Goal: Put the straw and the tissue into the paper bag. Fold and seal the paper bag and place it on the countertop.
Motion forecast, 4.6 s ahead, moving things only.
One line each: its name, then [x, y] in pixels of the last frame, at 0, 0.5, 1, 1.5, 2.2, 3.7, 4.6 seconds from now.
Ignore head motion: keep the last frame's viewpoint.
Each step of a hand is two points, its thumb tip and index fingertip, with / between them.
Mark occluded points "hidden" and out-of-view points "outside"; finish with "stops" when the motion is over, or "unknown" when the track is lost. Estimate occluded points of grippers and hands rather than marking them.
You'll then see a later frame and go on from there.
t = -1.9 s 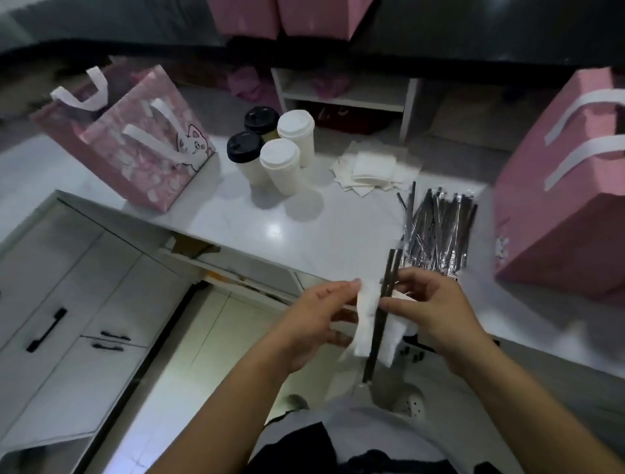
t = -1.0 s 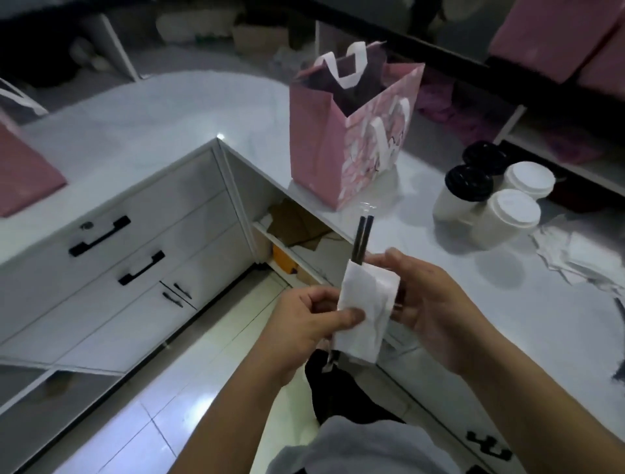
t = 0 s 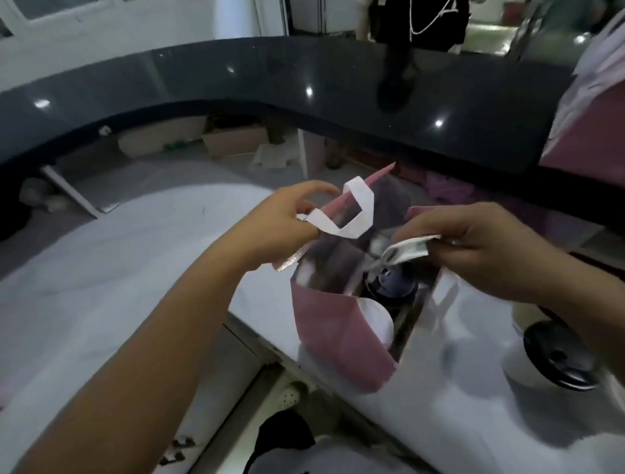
wrapped dark straws with white tissue: [402, 252] [332, 257] hidden hidden hidden hidden hidden
pink cat-print bag with white handles: [361, 288] [353, 273] [346, 260] [362, 282] [338, 279] [340, 265] [332, 269]
left hand: [334, 224]/[342, 190] [315, 197]/[324, 174] [328, 178]/[340, 165] [231, 203]/[257, 163] [247, 263]/[269, 217] [288, 188]/[292, 182] [286, 203]/[302, 183]
right hand: [417, 245]/[389, 242] [341, 250]/[331, 244] [477, 182]/[455, 193] [444, 280]/[395, 277] [352, 297]/[365, 277] [390, 242]/[388, 228] [388, 250]/[389, 231]

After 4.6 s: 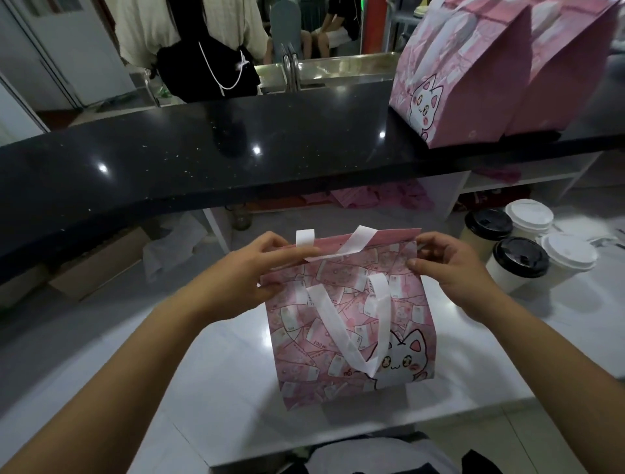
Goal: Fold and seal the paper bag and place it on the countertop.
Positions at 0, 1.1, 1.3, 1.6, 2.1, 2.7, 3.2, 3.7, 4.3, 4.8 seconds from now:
pink cat-print bag with white handles: [349, 315] [339, 325] [342, 329] [343, 329] [340, 337] [348, 342] [348, 345] [366, 332] [367, 317] [358, 308]
left hand: [288, 285]/[319, 253] [276, 291]/[279, 237] [271, 288]/[284, 283] [270, 291]/[286, 283] [264, 295]/[278, 285] [306, 319]/[306, 290] [301, 313]/[313, 299] [297, 308]/[313, 291] [282, 293]/[295, 286] [278, 254]/[286, 245]
right hand: [407, 264]/[406, 247] [417, 270]/[392, 252] [414, 272]/[398, 260] [415, 272]/[399, 270] [409, 294]/[398, 278] [398, 309]/[394, 291] [374, 292]/[372, 299] [388, 288]/[377, 282] [422, 269]/[414, 268] [424, 290]/[423, 292]

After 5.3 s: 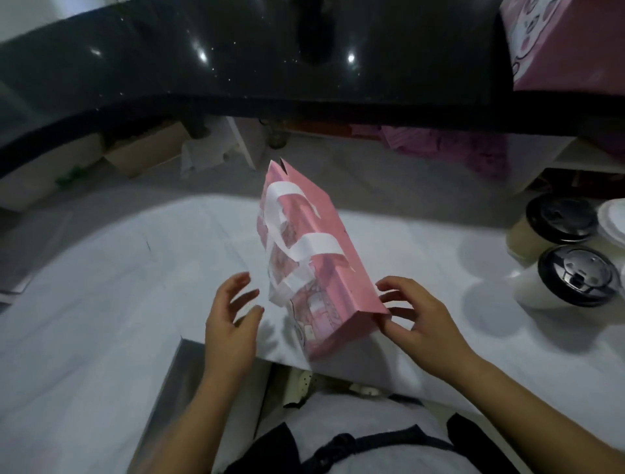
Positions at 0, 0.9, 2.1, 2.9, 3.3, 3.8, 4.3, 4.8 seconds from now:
pink cat-print bag with white handles: [314, 262] [314, 256] [321, 251] [320, 248] [319, 250] [328, 248] [351, 257] [350, 261]
left hand: [259, 305]/[249, 273] [274, 345]/[275, 348] [239, 233]/[250, 237] [277, 315]/[285, 310] [246, 274]/[239, 263] [257, 276]/[253, 276] [261, 241]/[262, 221] [269, 237]/[275, 237]
right hand: [375, 314]/[374, 288] [378, 323]/[381, 327] [357, 317]/[351, 320] [412, 264]/[431, 253] [305, 339]/[316, 337] [323, 326]/[329, 330] [416, 315]/[420, 291] [379, 335]/[375, 328]

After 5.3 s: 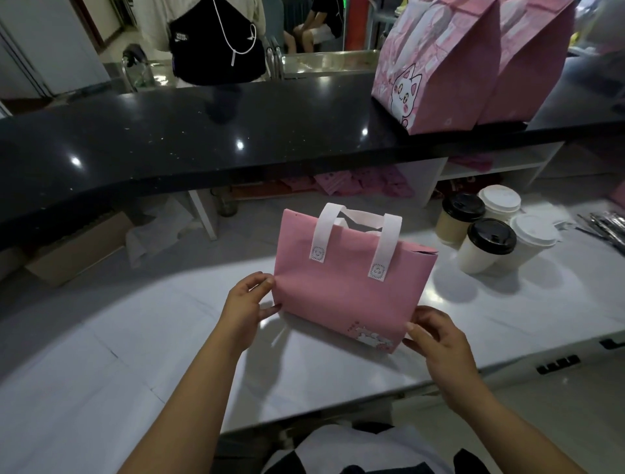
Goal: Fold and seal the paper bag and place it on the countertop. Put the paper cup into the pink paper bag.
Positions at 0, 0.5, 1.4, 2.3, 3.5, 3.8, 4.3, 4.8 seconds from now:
pink cat-print bag with white handles: [349, 281] [334, 283] [337, 272] [415, 133] [404, 61] [398, 57] [425, 63] [425, 63]
left hand: [273, 281]/[276, 285] [260, 275]/[259, 266] [302, 300]/[320, 295] [357, 179]/[353, 173] [379, 126]/[347, 83] [372, 122]/[345, 81] [375, 144]/[339, 103] [294, 391]/[201, 378]
right hand: [408, 323]/[402, 324] [442, 304]/[430, 311] [377, 266]/[356, 276] [464, 150]/[426, 147] [409, 145]/[416, 102] [409, 140]/[417, 91] [415, 163]/[410, 115] [304, 328]/[264, 284]

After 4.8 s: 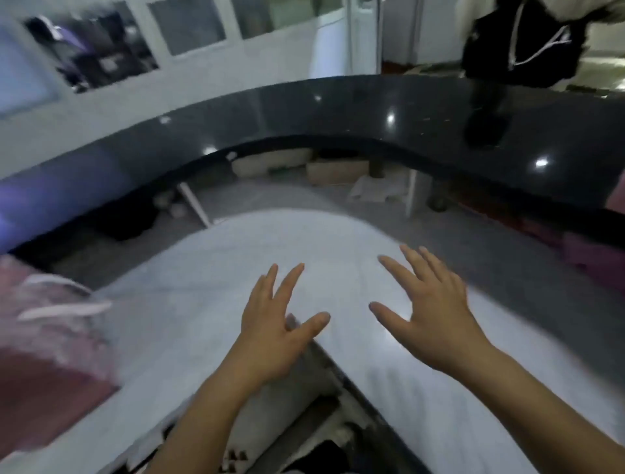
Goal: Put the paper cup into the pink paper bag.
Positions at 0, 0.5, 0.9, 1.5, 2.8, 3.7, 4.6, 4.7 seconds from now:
pink foil-lined bag with white handles: [51, 357] [51, 357] [81, 345] [140, 315] [561, 399] [575, 417] [586, 449] [582, 450]
left hand: [319, 315]/[295, 262] outside outside outside [567, 326]/[610, 287] outside [579, 299]/[621, 268] [560, 297]/[611, 266]
right hand: [367, 300]/[374, 253] [128, 343]/[137, 300] outside [36, 293]/[43, 308] outside outside outside [607, 371]/outside

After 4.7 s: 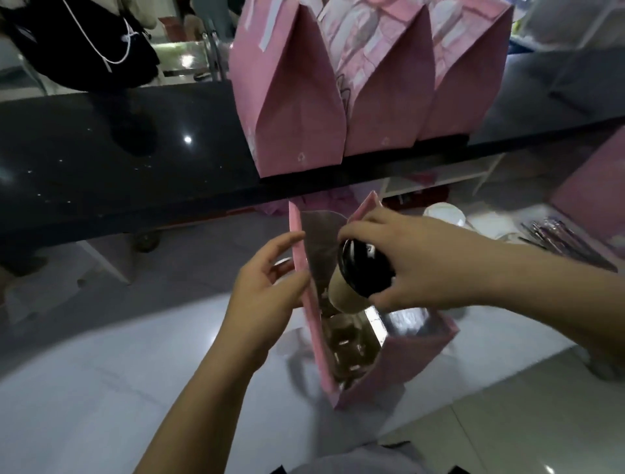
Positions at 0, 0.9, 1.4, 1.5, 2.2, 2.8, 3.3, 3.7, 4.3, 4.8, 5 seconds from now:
pink foil-lined bag with white handles: [369, 318] [355, 300] [362, 302] [362, 303] [371, 304] [395, 303] [404, 300] [404, 304] [380, 317] [363, 309] [363, 312]
brown paper cup with black lid: [358, 275] [335, 287] [343, 291] [342, 292] [347, 295] [354, 289] stops
white paper cup with black lid: [438, 260] [438, 260] [438, 260] [438, 260] [438, 260] [436, 269] [432, 266] [447, 242] [414, 292] [363, 340] [365, 346]
left hand: [304, 274]/[307, 231] [294, 274]/[296, 226] [297, 280]/[302, 229] [298, 281]/[301, 229] [310, 274]/[312, 231] [346, 309]/[363, 265] [398, 347]/[399, 284] [413, 374]/[391, 287] [422, 422]/[360, 280] [401, 416]/[335, 283] [400, 413]/[337, 283]
right hand: [366, 305]/[333, 239] [341, 293]/[316, 267] [349, 292]/[328, 269] [347, 293]/[327, 270] [346, 301]/[318, 275] [442, 290]/[423, 243] [431, 284]/[414, 247] [446, 259]/[431, 215] [423, 329]/[370, 252] [372, 351]/[338, 317] [378, 358]/[341, 319]

